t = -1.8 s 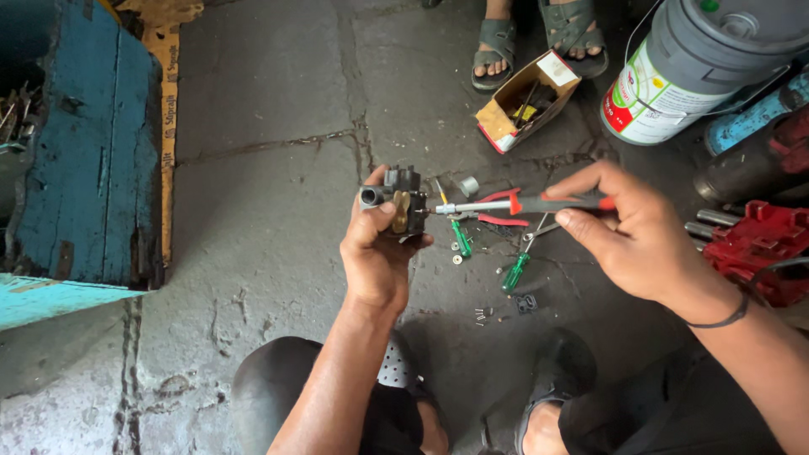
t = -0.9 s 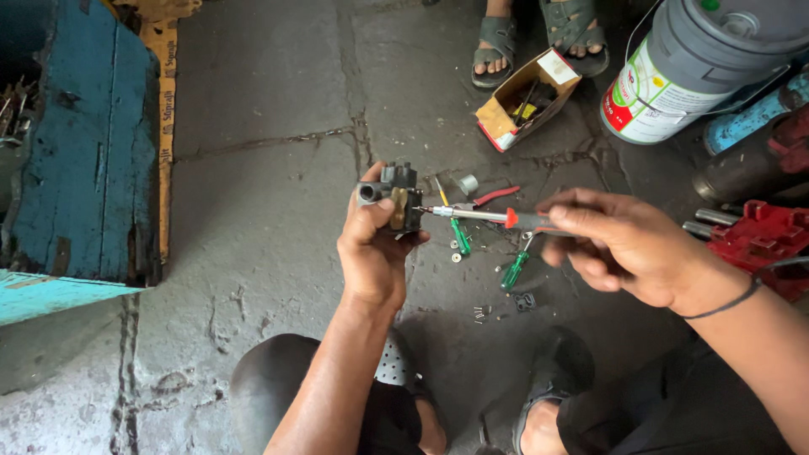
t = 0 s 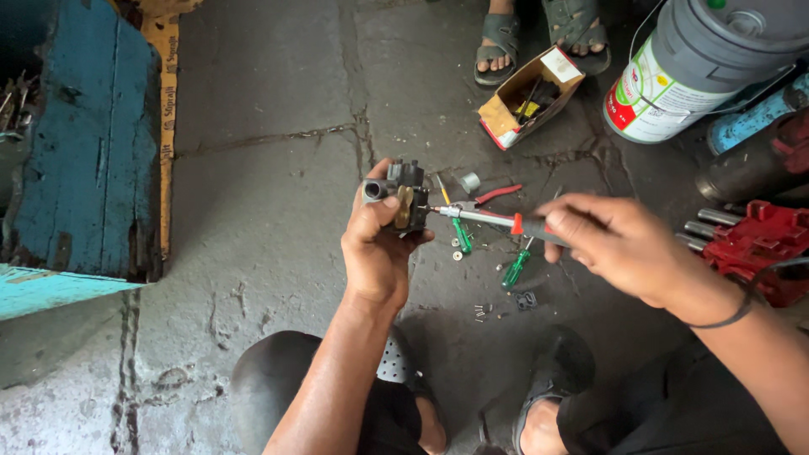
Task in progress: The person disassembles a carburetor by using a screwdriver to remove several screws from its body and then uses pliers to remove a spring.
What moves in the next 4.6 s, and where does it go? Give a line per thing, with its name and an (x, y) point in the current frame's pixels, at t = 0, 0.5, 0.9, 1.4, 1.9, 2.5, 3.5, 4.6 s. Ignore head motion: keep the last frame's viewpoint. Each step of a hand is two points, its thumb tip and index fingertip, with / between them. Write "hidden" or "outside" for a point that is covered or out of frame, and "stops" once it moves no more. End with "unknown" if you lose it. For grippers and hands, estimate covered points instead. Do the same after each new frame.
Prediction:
black and grey carburetor: (401, 198) (402, 198) (421, 205) (483, 226) (478, 228) (469, 224) (405, 205) (418, 200)
red and grey screwdriver: (521, 224) (519, 238) (551, 227) (535, 236) (528, 235) (527, 242) (491, 308) (535, 204)
small metal screw: (423, 207) (426, 207) (445, 215) hidden hidden hidden hidden hidden
left hand: (387, 204)/(387, 161) (389, 206)/(392, 162) (407, 211)/(410, 168) (484, 245)/(484, 194) (477, 241)/(480, 194) (463, 228)/(468, 196) (379, 200)/(407, 178) (397, 195)/(414, 163)
right hand: (546, 220)/(527, 220) (543, 249)/(520, 242) (537, 253)/(526, 248) (503, 256)/(508, 260) (500, 255)/(512, 255) (500, 259)/(513, 249) (489, 309)/(496, 312) (556, 222)/(529, 190)

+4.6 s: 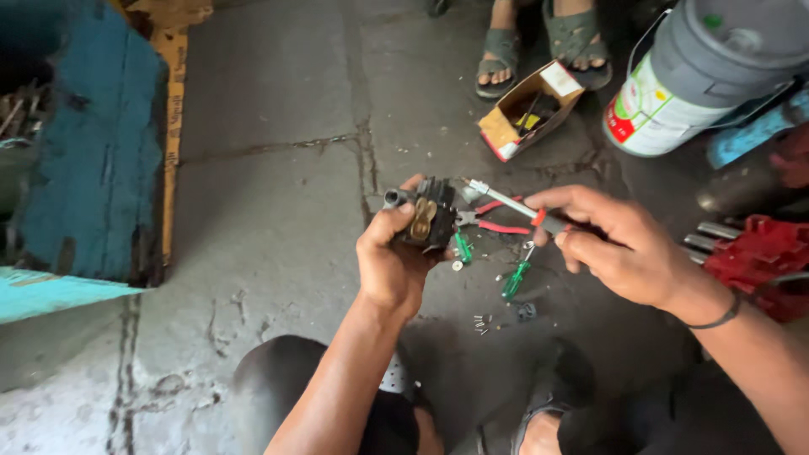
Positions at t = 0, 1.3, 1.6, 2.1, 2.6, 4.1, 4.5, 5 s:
black and grey carburetor: (425, 214) (442, 208) (444, 213) (453, 217) (449, 217) (406, 210) (398, 205) (396, 206)
red and grey screwdriver: (541, 219) (551, 233) (555, 247) (556, 259) (541, 239) (527, 239) (519, 224) (515, 219)
small metal screw: hidden (458, 201) (468, 212) (477, 221) (471, 214) (434, 206) (422, 198) (420, 200)
left hand: (405, 209)/(422, 177) (428, 213)/(435, 171) (445, 233)/(443, 174) (464, 250)/(458, 177) (461, 255)/(446, 168) (408, 238)/(404, 168) (395, 229)/(394, 167) (395, 229)/(389, 168)
right hand: (562, 236)/(535, 205) (559, 249)/(545, 226) (565, 246)/(539, 249) (552, 238)/(560, 293) (545, 241)/(562, 253) (556, 242)/(523, 239) (560, 227)/(535, 189) (545, 248)/(530, 207)

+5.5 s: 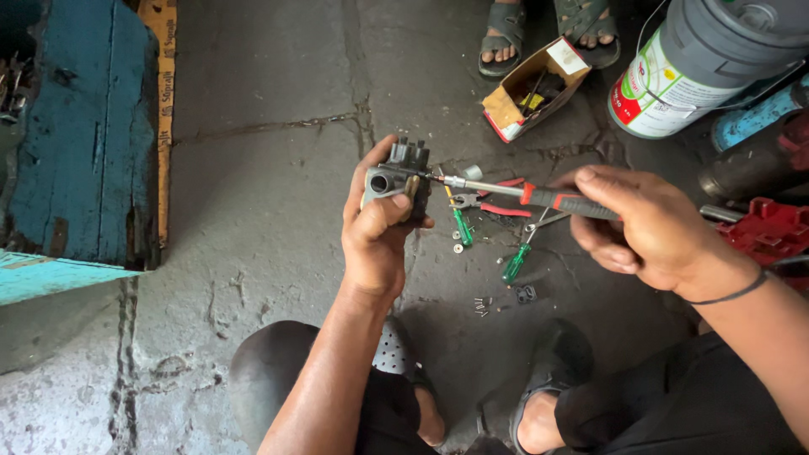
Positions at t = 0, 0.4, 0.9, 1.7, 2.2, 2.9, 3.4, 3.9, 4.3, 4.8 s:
red and grey screwdriver: (527, 195) (534, 182) (526, 192) (525, 192) (530, 188) (523, 179) (521, 183) (520, 187) (527, 177) (532, 176)
small metal screw: (423, 174) (426, 178) (422, 175) (423, 173) (435, 194) (418, 172) (417, 175) (416, 172) (420, 175) (424, 177)
left hand: (396, 205)/(392, 141) (395, 205)/(394, 144) (396, 206)/(389, 143) (396, 201)/(387, 141) (404, 206)/(401, 146) (369, 193)/(384, 144) (385, 200)/(382, 142) (384, 199)/(383, 143) (387, 201)/(387, 144) (391, 203)/(390, 145)
right hand: (590, 178)/(556, 191) (568, 208)/(573, 163) (593, 172)/(559, 188) (588, 178)/(571, 200) (578, 207)/(573, 175) (577, 189)/(559, 175) (586, 181)/(564, 182) (591, 179)/(562, 179) (586, 187)/(576, 163) (588, 188)/(581, 161)

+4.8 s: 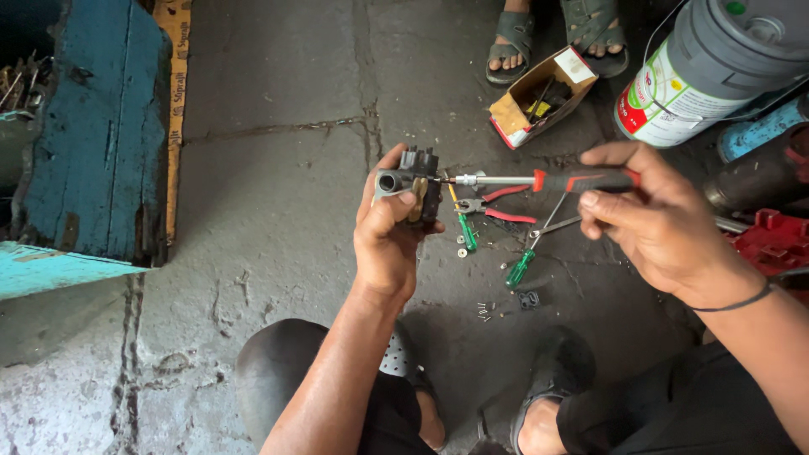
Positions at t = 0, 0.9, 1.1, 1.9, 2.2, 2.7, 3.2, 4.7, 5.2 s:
black and grey carburetor: (410, 187) (408, 187) (407, 188) (442, 205) (488, 228) (494, 226) (488, 228) (444, 202) (446, 194)
red and grey screwdriver: (541, 181) (536, 187) (529, 199) (547, 239) (560, 219) (540, 219) (531, 228) (490, 305) (513, 253)
small metal screw: (434, 179) (432, 181) (432, 181) (466, 200) (512, 228) (511, 241) (508, 235) hidden hidden
left hand: (402, 203)/(402, 147) (402, 200)/(401, 150) (403, 200)/(399, 149) (429, 211)/(436, 167) (490, 247)/(494, 192) (494, 247)/(495, 195) (492, 243)/(490, 198) (426, 191)/(443, 177) (429, 179)/(450, 184)
right hand: (596, 194)/(590, 168) (589, 207)/(578, 178) (591, 195)/(566, 201) (537, 264)/(542, 255) (521, 227)/(532, 252) (516, 248)/(531, 235) (513, 246)/(519, 250) (493, 315)/(498, 310) (505, 264)/(510, 261)

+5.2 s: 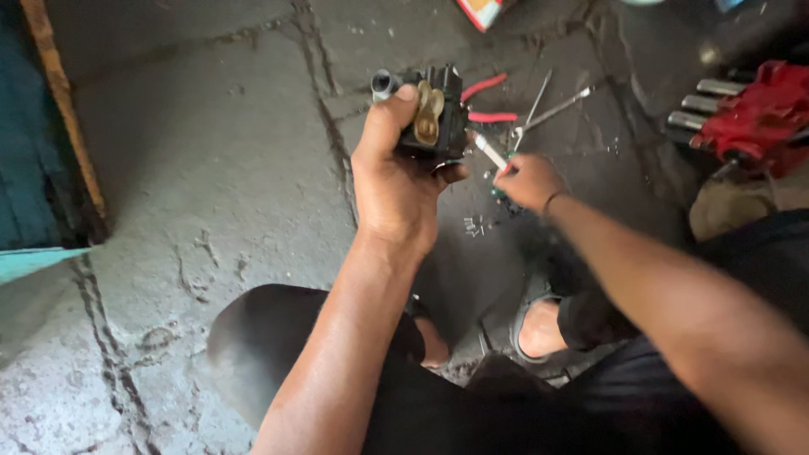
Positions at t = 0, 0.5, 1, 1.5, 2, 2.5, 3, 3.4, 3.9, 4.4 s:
black and grey carburetor: (426, 114) (366, 89) (327, 87) (342, 87) (357, 89) (379, 89) (389, 94) (389, 96) (394, 100) (368, 92)
red and grey screwdriver: (502, 164) (612, 7) (546, 131) (540, 135) (539, 145) (530, 164) (526, 182) (529, 182) (525, 178) (519, 158)
small metal screw: hidden hidden (405, 112) (410, 116) (414, 122) (417, 129) (421, 133) (418, 132) (413, 131) (409, 130)
left hand: (399, 96)/(429, 99) (278, 72)/(371, 51) (210, 93)/(340, 46) (230, 84)/(336, 47) (272, 88)/(351, 31) (329, 99)/(363, 25) (341, 128)/(374, 21) (347, 128)/(379, 18) (358, 126)/(377, 25) (311, 81)/(342, 40)
right hand: (495, 179)/(500, 174) (622, 45)/outside (565, 152)/(533, 107) (557, 157)/(525, 116) (559, 167)/(522, 135) (549, 171)/(504, 160) (536, 173)/(499, 198) (539, 163)/(504, 200) (535, 171)/(502, 193) (535, 179)/(507, 138)

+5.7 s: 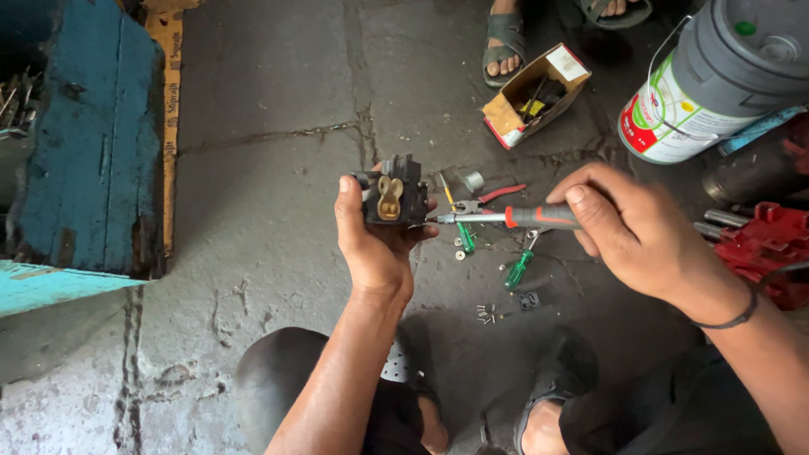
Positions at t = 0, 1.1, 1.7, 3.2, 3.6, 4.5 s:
red and grey screwdriver: (513, 217) (510, 208) (519, 204) (524, 204) stops
left hand: (342, 181)/(390, 164) (329, 182)/(392, 177) (334, 184)/(398, 173) (335, 185)/(397, 175) (342, 183)/(404, 179) (338, 185)/(397, 176)
right hand: (570, 197)/(560, 203) (564, 218)/(554, 198) (572, 210)/(573, 179) (572, 189)/(568, 177) (575, 189)/(574, 175) (581, 187)/(567, 167)

